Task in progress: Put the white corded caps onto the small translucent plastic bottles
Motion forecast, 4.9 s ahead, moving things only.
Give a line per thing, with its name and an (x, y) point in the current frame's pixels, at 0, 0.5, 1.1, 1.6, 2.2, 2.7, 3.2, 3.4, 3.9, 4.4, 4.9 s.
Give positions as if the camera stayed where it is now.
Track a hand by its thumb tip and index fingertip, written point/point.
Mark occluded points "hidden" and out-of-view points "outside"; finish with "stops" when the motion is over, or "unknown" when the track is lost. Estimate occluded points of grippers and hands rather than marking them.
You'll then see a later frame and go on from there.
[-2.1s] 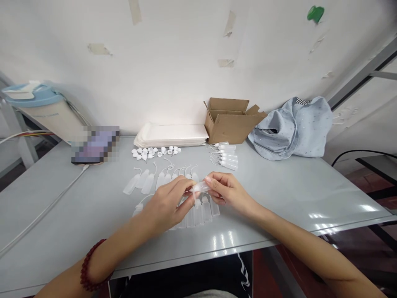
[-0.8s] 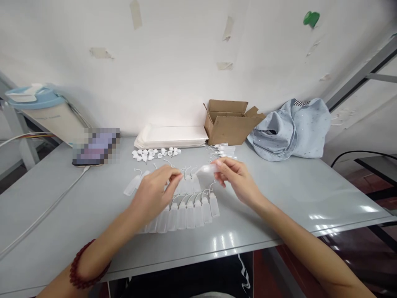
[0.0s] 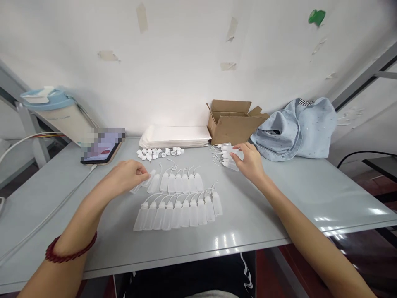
small translucent plastic bottle: (148, 180) (171, 179) (207, 177) (207, 177) (201, 181) (204, 180) (203, 184) (202, 187) (202, 180) stops
right hand: (233, 153)/(232, 150) (220, 161)/(218, 162) (202, 184)/(199, 186) (202, 184)/(198, 177) (201, 189)/(195, 183) (202, 187)/(196, 176) (201, 191)/(198, 183) (199, 197)/(196, 187) (203, 187)/(200, 181) stops

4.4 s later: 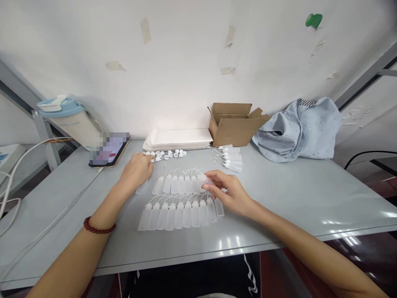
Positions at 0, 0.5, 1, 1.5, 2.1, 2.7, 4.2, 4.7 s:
small translucent plastic bottle: (206, 181) (204, 182) (206, 179) (203, 184) (205, 187) stops
white bottle cap: hidden (151, 162) (179, 174) (196, 182) (199, 186) (196, 186) (198, 192) (196, 188)
left hand: (151, 162)/(155, 161) (148, 163)/(150, 166) (180, 172)/(179, 172) (198, 182)/(198, 183) (198, 188)/(199, 186) (198, 183)/(199, 189) (199, 194)/(198, 198) (199, 184)/(196, 205)
right hand: (205, 185)/(203, 181) (204, 186)/(202, 182) (205, 183)/(203, 178) (204, 188)/(198, 182) (206, 183)/(201, 185) (204, 193)/(203, 181) (205, 180)/(217, 197) (208, 192)/(202, 185)

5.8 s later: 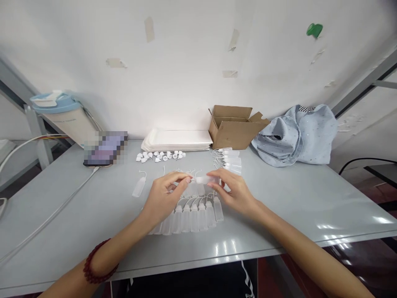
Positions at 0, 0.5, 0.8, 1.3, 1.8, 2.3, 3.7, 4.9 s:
small translucent plastic bottle: (208, 180) (236, 165) hidden hidden hidden hidden hidden hidden
small translucent plastic bottle: (201, 184) (201, 184) (201, 184) (201, 184) (202, 186) (208, 175) (199, 193) (204, 204)
white bottle cap: (199, 180) (228, 163) hidden hidden hidden hidden hidden hidden
white bottle cap: hidden hidden hidden hidden (149, 156) (180, 174) (196, 185) (197, 195)
left hand: (190, 179)/(192, 182) (175, 166)/(177, 171) (155, 157)/(156, 159) (146, 162)/(150, 160) (151, 162)/(153, 162) (182, 171)/(184, 170) (197, 182)/(199, 189) (198, 193)/(200, 190)
right hand: (211, 183)/(207, 177) (236, 165)/(235, 162) (234, 167)/(235, 164) (212, 183)/(202, 180) (204, 188)/(197, 190) (205, 181)/(203, 181) (200, 197)/(208, 196) (203, 202)/(211, 199)

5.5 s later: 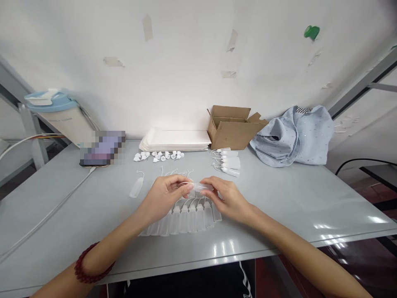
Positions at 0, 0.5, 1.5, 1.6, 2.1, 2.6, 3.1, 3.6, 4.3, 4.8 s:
small translucent plastic bottle: (202, 188) (202, 188) (203, 191) (203, 188) (237, 153) (236, 155) hidden hidden hidden hidden
small translucent plastic bottle: (136, 188) (136, 188) (136, 188) (136, 188) (136, 188) (137, 182) (196, 190) (212, 176) (208, 178) (201, 189)
white bottle cap: (193, 185) (194, 187) (196, 191) (195, 189) (230, 151) (229, 153) hidden hidden hidden hidden
white bottle cap: hidden hidden hidden hidden hidden hidden hidden (155, 158) (169, 167) (194, 181)
left hand: (195, 185)/(194, 188) (196, 187)/(197, 190) (196, 193)/(196, 199) (196, 190)/(197, 194) (142, 168)/(141, 170) (146, 176)/(140, 172) (200, 191)/(194, 186) (154, 162)/(160, 161) (170, 166)/(167, 162) (194, 181)/(193, 178)
right hand: (202, 191)/(198, 188) (206, 183)/(204, 193) (205, 184)/(218, 198) (205, 183)/(212, 196) (236, 153)/(232, 149) (233, 155)/(231, 149) (198, 196)/(193, 184) (210, 173)/(205, 171) (207, 176)/(202, 175) (201, 188)/(193, 187)

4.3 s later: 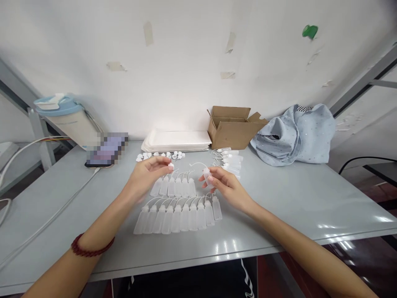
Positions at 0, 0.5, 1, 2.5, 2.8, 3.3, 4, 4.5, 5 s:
small translucent plastic bottle: (208, 176) (201, 187) (201, 188) (205, 185) (204, 188) (204, 189) (208, 195) (203, 193) (203, 191)
white bottle cap: (171, 166) (195, 180) (195, 188) (195, 186) (195, 190) (196, 189) (202, 199) (198, 193) (198, 190)
left hand: (172, 165)/(169, 162) (195, 180)/(194, 178) (197, 188)/(196, 189) (196, 185)/(194, 196) (197, 193)/(194, 204) (198, 191)/(195, 203) (199, 204)/(196, 209) (199, 192)/(187, 210) (198, 190)/(189, 204)
right hand: (208, 176)/(203, 175) (202, 187)/(194, 186) (206, 192)/(195, 184) (205, 189)/(201, 184) (209, 191)/(202, 188) (207, 186)/(201, 187) (204, 181)/(213, 196) (203, 189)/(201, 197) (204, 183)/(210, 196)

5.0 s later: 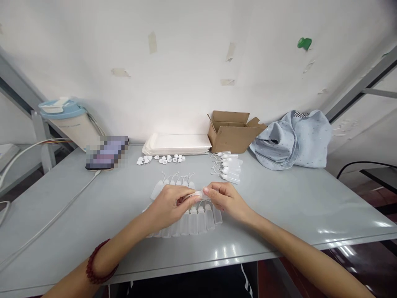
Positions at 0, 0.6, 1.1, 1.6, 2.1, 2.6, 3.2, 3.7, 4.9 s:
small translucent plastic bottle: (204, 195) (230, 168) hidden hidden hidden hidden hidden hidden hidden
small translucent plastic bottle: (217, 216) (217, 216) (218, 214) (221, 211) (210, 193) (207, 195) stops
white bottle cap: (198, 194) (223, 166) hidden hidden hidden hidden hidden hidden hidden
white bottle cap: hidden (139, 163) (141, 166) (154, 169) (197, 189) (199, 192) (198, 192) (198, 192) (199, 196)
left hand: (198, 194)/(189, 208) (135, 162)/(137, 158) (141, 167)/(144, 165) (157, 172)/(157, 168) (197, 189)/(196, 186) (200, 192)/(198, 190) (199, 194)/(196, 192) (199, 190)/(197, 202) (200, 194)/(200, 208)
right hand: (204, 187)/(210, 200) (226, 165)/(222, 164) (220, 207)/(235, 212) (219, 209)/(234, 215) (207, 198)/(217, 200) (203, 197)/(210, 198) (204, 198)/(206, 193) (204, 199)/(205, 191) (205, 198)/(202, 193)

